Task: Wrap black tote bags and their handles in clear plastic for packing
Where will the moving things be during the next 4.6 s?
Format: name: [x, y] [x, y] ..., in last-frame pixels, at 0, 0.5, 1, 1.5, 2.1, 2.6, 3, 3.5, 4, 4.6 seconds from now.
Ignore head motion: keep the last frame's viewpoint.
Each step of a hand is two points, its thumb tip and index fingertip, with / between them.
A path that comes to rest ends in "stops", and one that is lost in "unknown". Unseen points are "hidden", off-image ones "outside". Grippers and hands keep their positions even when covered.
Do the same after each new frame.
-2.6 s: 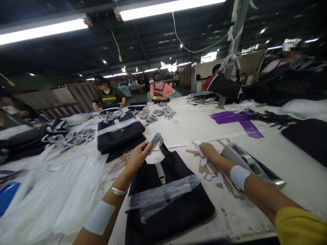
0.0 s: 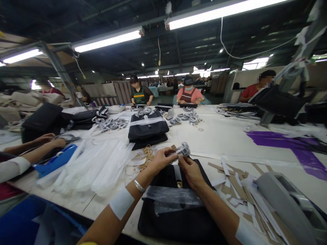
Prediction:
brown and white paper strip: [174, 150] [177, 154] [179, 153] [179, 153] [179, 154] [178, 156] [178, 157] stops
left hand: [179, 155]/[179, 151] [177, 156]/[178, 153] [178, 154]/[180, 154] [178, 156]/[180, 152] [177, 164]/[180, 151] [180, 161]/[178, 154] [180, 163]/[176, 156] stops
right hand: [180, 157]/[179, 155] [178, 157]/[178, 156] [180, 157]/[178, 155] [180, 155]/[178, 155] [180, 156]/[178, 154] [182, 161]/[179, 157] [279, 192]/[275, 187] outside outside outside

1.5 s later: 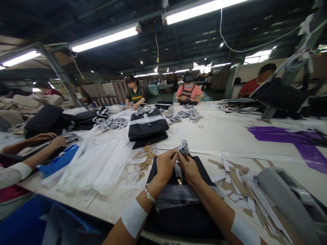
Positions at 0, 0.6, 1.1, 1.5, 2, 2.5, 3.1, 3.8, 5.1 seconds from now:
coiled plastic-wrapped strap: [183, 148] [184, 148] [181, 149] [180, 151] [179, 153] [178, 152] [177, 152] [183, 154] [184, 155]
brown and white paper strip: [179, 150] [178, 152] [177, 153] [178, 155] stops
piece of clear tape: hidden hidden hidden hidden hidden outside outside [198, 162] [180, 160]
left hand: [177, 154]/[179, 150] [176, 161]/[179, 149] [179, 159]/[178, 152] [179, 160]/[176, 154] [179, 162]/[175, 156] [179, 162]/[174, 155] [178, 161]/[174, 155] [179, 162]/[178, 157] [179, 162]/[178, 157]
right hand: [179, 153]/[177, 152] [179, 154]/[178, 152] [181, 158]/[178, 154] [279, 187]/[275, 182] outside outside outside [201, 171]/[195, 169] [181, 160]/[178, 168]

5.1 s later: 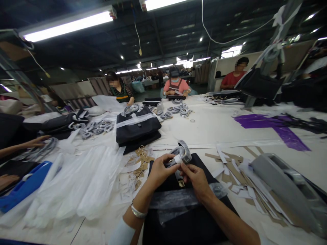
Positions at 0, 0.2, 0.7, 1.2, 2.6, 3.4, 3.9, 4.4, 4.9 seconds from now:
coiled plastic-wrapped strap: [182, 154] [181, 154] [180, 155] [178, 154] [171, 142] stops
brown hang tag with string: hidden hidden hidden hidden [147, 158] [147, 153] [155, 167] [162, 154] hidden
left hand: [180, 165]/[178, 159] [180, 167]/[178, 159] [180, 164]/[177, 160] [179, 161]/[177, 158] [149, 156]/[147, 157] [145, 130]/[145, 132] [154, 145]/[153, 137] [157, 152]/[156, 151] [165, 158]/[166, 154]
right hand: [182, 163]/[179, 171] [181, 163]/[179, 173] [182, 166]/[179, 173] [184, 164]/[178, 163] [178, 173]/[172, 173] [151, 147]/[148, 141] [156, 165]/[149, 155] [169, 147]/[167, 149] [174, 152]/[172, 154]

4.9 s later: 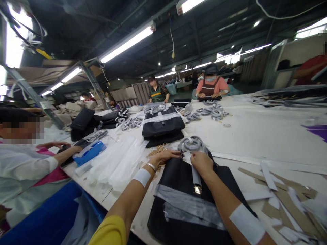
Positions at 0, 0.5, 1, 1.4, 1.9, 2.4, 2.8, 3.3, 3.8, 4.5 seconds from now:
black tote bag: [198, 206] [198, 206] [198, 206] [198, 206] [198, 206] [198, 206] [198, 206] [198, 206] [198, 206] [201, 212]
brown hang tag with string: hidden hidden hidden hidden [182, 153] [181, 150] [177, 153] [169, 154] [179, 174] [188, 180]
left hand: [182, 159]/[185, 155] [183, 158]/[184, 156] [174, 145]/[175, 145] [180, 150]/[179, 143] [184, 153]/[182, 142] [181, 154]/[184, 141] [175, 154]/[177, 139] [170, 157]/[169, 148] [178, 185]/[184, 185] [164, 187]/[162, 174]
right hand: [194, 155]/[192, 157] [184, 153]/[183, 155] [184, 152]/[184, 151] [184, 151]/[182, 147] [183, 154]/[184, 148] [182, 153]/[183, 142] [189, 147]/[187, 148] [187, 154]/[183, 152] [183, 150]/[179, 145] [244, 210]/[244, 195]

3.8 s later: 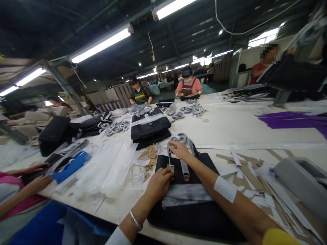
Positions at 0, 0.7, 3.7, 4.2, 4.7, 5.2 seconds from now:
black tote bag: [188, 192] [191, 194] [199, 201] stops
brown hang tag with string: [170, 168] [184, 174] stops
white foam strip: hidden hidden [87, 230] [171, 178] [229, 162] [230, 154]
white foam strip: hidden hidden outside [162, 175] [149, 154] [146, 164]
left hand: [171, 178]/[176, 176] [158, 182]/[155, 172] [79, 243]/[89, 238] [154, 176]/[166, 168] [145, 159]/[147, 150] [215, 154]/[215, 152]
right hand: [171, 146]/[167, 143] [221, 185]/[220, 174] [169, 205]/[155, 195] [179, 164]/[174, 160] [230, 146]/[229, 145] [238, 146]/[240, 145]

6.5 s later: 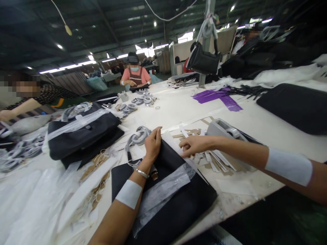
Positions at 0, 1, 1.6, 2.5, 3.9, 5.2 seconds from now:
white foam strip: [179, 150] [180, 154] [189, 158] [189, 159] [191, 161] hidden
white foam strip: [87, 191] [87, 191] [87, 191] [87, 191] [87, 191] [76, 199]
left hand: [160, 130]/[162, 128] [164, 131]/[163, 128] [170, 135]/[172, 135] [175, 139]/[174, 143] [175, 139]/[178, 138] [73, 187]/[77, 186]
right hand: [182, 157]/[185, 155] [176, 153]/[180, 154] [199, 164]/[201, 168] [212, 183]/[199, 173] [199, 166]/[196, 163] [152, 193]/[143, 184]

